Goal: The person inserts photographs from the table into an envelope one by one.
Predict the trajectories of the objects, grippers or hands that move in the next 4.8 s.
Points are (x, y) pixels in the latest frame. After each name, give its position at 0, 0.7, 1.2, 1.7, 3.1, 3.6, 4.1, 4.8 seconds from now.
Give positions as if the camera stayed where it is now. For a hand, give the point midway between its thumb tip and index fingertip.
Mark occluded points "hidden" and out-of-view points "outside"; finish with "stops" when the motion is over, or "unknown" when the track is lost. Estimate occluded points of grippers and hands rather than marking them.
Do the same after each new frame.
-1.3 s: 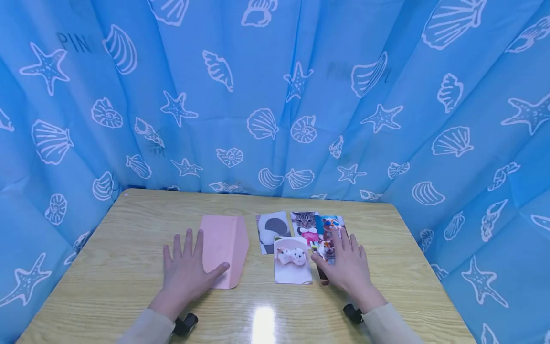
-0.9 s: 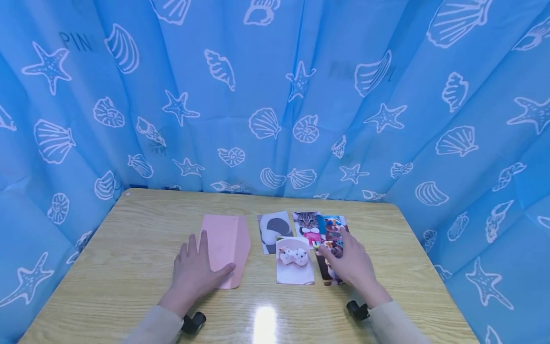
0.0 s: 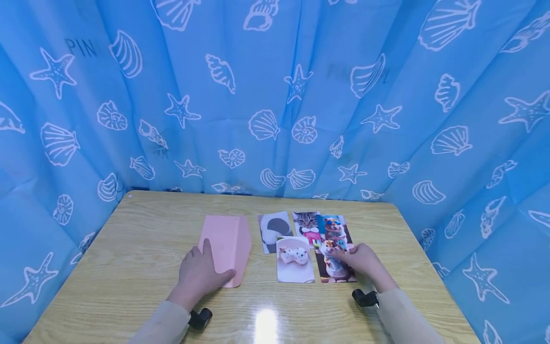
pink envelope: (225, 248) (226, 248) (226, 248) (226, 250) (228, 242) (227, 242) (227, 238) (232, 238)
photo of hamster in white shirt: (334, 264) (335, 263) (335, 262) (335, 262) (336, 260) (328, 239) (313, 223) (295, 220)
right hand: (347, 257) (348, 263) (349, 262) (348, 262) (354, 256) (349, 239) (333, 222) (315, 219)

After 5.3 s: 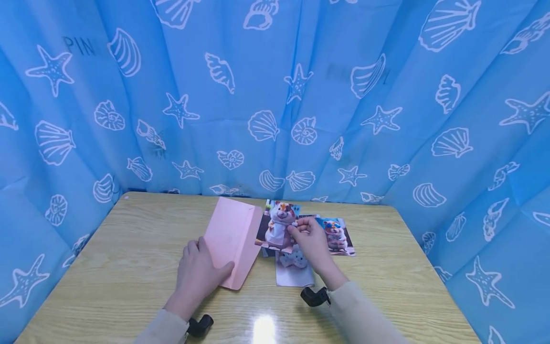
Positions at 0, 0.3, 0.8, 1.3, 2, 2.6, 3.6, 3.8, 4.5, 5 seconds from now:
photo of hamster in white shirt: (278, 226) (270, 231) (262, 235) (254, 234) (249, 236) (248, 236) (244, 237) (244, 238) stops
right hand: (298, 226) (289, 229) (280, 232) (273, 230) (268, 230) (265, 228) (250, 233) (250, 234) (296, 233) (306, 240)

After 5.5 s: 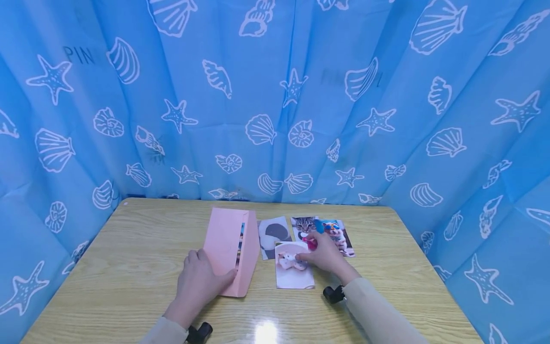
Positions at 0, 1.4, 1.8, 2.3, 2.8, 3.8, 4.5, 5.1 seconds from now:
photo of white plush toys: (294, 265) (293, 265) (296, 263) (295, 252) (298, 231) (279, 227) (271, 238) (269, 248)
left hand: (225, 265) (224, 267) (226, 266) (226, 266) (228, 265) (233, 266) stops
right hand: (306, 248) (310, 246) (313, 240) (316, 230) (325, 215) (308, 213) (296, 220) (288, 225)

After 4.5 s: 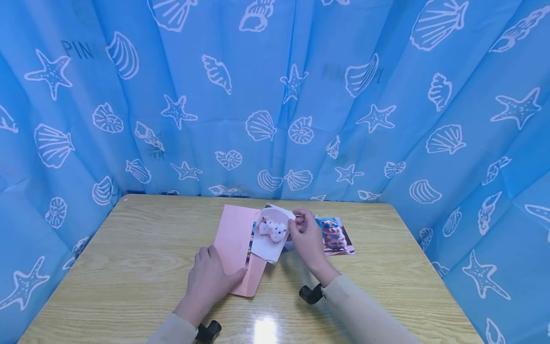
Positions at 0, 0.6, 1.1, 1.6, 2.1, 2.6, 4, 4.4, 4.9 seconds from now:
photo of white plush toys: (272, 233) (267, 243) (266, 246) (262, 245) (259, 246) (257, 247) hidden hidden hidden
right hand: (296, 216) (288, 221) (284, 223) (276, 234) (272, 235) (268, 235) (285, 227) (314, 226) (341, 228)

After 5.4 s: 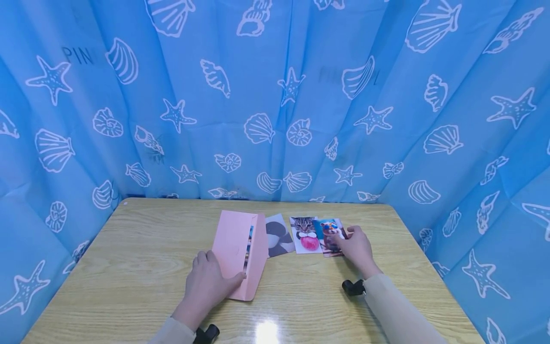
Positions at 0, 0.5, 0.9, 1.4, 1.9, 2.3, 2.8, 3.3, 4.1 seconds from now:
photo of hamster in sunglasses: (331, 234) (331, 235) (332, 236) (332, 236) (332, 236) (333, 236) (334, 238) (330, 218) (303, 210)
right hand: (346, 232) (346, 238) (348, 242) (348, 243) (347, 244) (349, 243) (355, 240) (347, 224) (318, 218)

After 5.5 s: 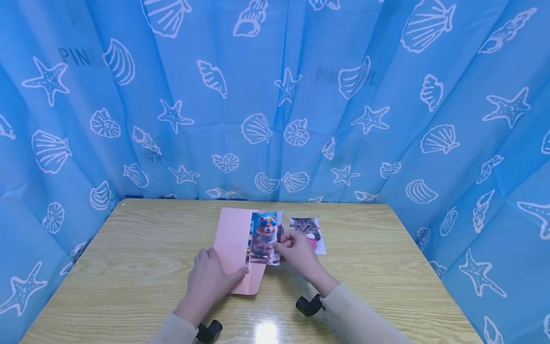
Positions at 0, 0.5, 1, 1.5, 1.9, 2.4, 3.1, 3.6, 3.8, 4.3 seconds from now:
photo of hamster in sunglasses: (266, 238) (262, 239) (260, 242) (261, 243) (258, 245) (254, 246) (251, 246) hidden hidden hidden
right hand: (282, 245) (277, 236) (274, 236) (272, 242) (267, 244) (262, 247) (265, 243) (298, 228) (308, 225) (320, 229)

